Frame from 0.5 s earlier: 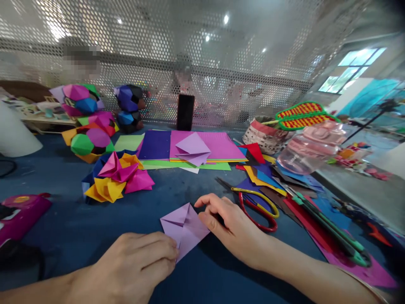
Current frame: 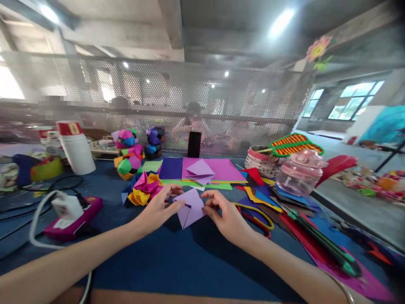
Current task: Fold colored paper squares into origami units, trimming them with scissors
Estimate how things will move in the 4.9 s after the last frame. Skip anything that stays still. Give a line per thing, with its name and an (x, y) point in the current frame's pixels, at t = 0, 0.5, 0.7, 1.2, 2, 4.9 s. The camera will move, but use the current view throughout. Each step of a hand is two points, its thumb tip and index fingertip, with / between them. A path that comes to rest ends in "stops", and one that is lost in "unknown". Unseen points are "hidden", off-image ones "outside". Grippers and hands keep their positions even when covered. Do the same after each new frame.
lilac origami unit with folded flaps: (189, 208) (180, 189) (176, 194) (183, 204) stops
left hand: (185, 199)/(184, 191) (185, 185)/(185, 182) (181, 190)/(181, 187) (187, 197)/(186, 198) (182, 201)/(181, 204) (185, 199)/(184, 205)
right hand: (204, 207)/(202, 199) (188, 180)/(189, 174) (189, 191)/(190, 187) (194, 149)/(197, 145) (191, 146)/(197, 145) unknown

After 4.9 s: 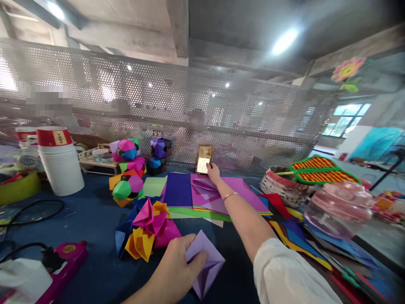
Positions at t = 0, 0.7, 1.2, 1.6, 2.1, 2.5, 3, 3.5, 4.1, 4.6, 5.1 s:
lilac origami unit with folded flaps: (205, 262) (205, 262) (205, 262) (205, 262) (206, 263) (204, 264) (197, 254) (200, 265) (202, 255) (213, 261) (208, 250)
left hand: (207, 252)/(204, 261) (207, 251)/(205, 260) (207, 252)/(205, 260) (208, 252)/(206, 261) (210, 252)/(208, 258) (210, 255)/(207, 258) (205, 245)/(202, 240) (207, 250)/(203, 244) (205, 238)/(204, 235) (209, 246)/(208, 243) unknown

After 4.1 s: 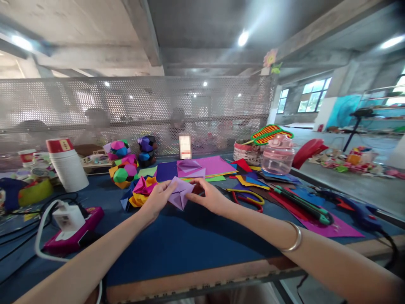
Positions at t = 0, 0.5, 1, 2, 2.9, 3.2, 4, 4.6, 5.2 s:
lilac origami unit with folded flaps: (180, 193) (186, 192) (185, 190) (183, 194) (183, 193) (184, 195) (187, 185) (187, 187) (187, 189)
right hand: (185, 196)/(188, 185) (182, 196)/(187, 203) (187, 191)/(190, 199) (186, 201)/(193, 210) (186, 199)/(189, 200) (187, 197)/(188, 198) (190, 187)/(188, 189) (189, 189)/(188, 193) (188, 196)/(188, 196)

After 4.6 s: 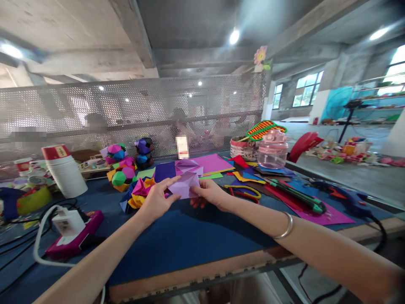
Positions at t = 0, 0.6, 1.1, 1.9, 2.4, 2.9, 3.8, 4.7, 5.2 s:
lilac origami unit with folded flaps: (184, 186) (184, 188) (184, 192) (184, 190) (186, 195) (186, 191) (174, 194) (183, 196) (185, 195)
left hand: (180, 193)/(183, 179) (176, 190)/(179, 170) (178, 190)/(179, 171) (176, 187)/(177, 186) (186, 195)/(184, 196) (186, 194)/(186, 191) (180, 189)/(180, 187) (181, 201)/(190, 191) (189, 196)/(187, 199)
right hand: (187, 188)/(186, 192) (186, 194)/(186, 195) (189, 195)/(187, 195) (191, 190)/(186, 186) (188, 193)/(187, 190) (184, 193)/(187, 193) (185, 202)/(181, 201) (187, 198)/(192, 201) (188, 198)/(189, 201)

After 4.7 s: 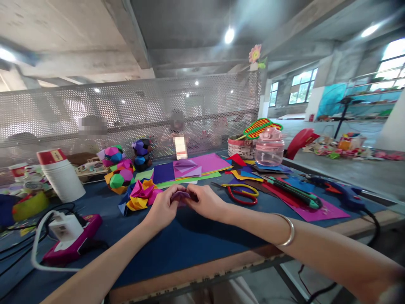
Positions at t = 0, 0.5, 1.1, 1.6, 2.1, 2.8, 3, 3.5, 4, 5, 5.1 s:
lilac origami unit with folded flaps: (182, 196) (184, 196) (184, 190) (184, 193) (182, 194) (182, 186) (183, 186) (183, 185) (146, 179) (146, 187) (146, 187)
left hand: (180, 201)/(189, 191) (188, 196)/(186, 199) (186, 197)/(184, 196) (187, 197)/(186, 197) (185, 194)/(183, 191) (178, 195)/(174, 192) (179, 196)/(175, 194) (177, 196)/(172, 193) (146, 183)/(141, 182) (172, 187)/(161, 203) (173, 188)/(162, 204)
right hand: (185, 198)/(190, 201) (186, 199)/(187, 201) (184, 192)/(186, 189) (186, 198)/(185, 199) (186, 197)/(183, 196) (183, 192)/(185, 190) (184, 191)/(184, 187) (185, 188)/(186, 187) (188, 184)/(189, 182) (190, 173)/(188, 170) unknown

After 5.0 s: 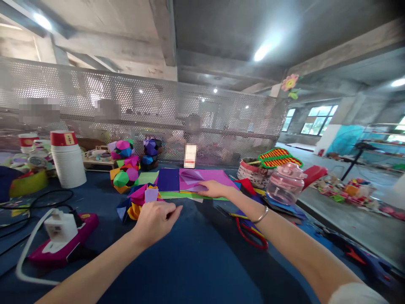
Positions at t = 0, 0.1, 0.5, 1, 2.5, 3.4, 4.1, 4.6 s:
lilac folded paper square: (194, 185) (193, 187) (191, 195) (197, 227) (188, 214) (200, 232) (199, 235) (203, 239)
left hand: (180, 207)/(165, 222) (181, 208)/(166, 224) (183, 199)/(181, 200) (196, 212)/(193, 216) (184, 203)/(183, 210) (197, 249)/(202, 243) (177, 239)/(196, 231) (186, 247)/(200, 249)

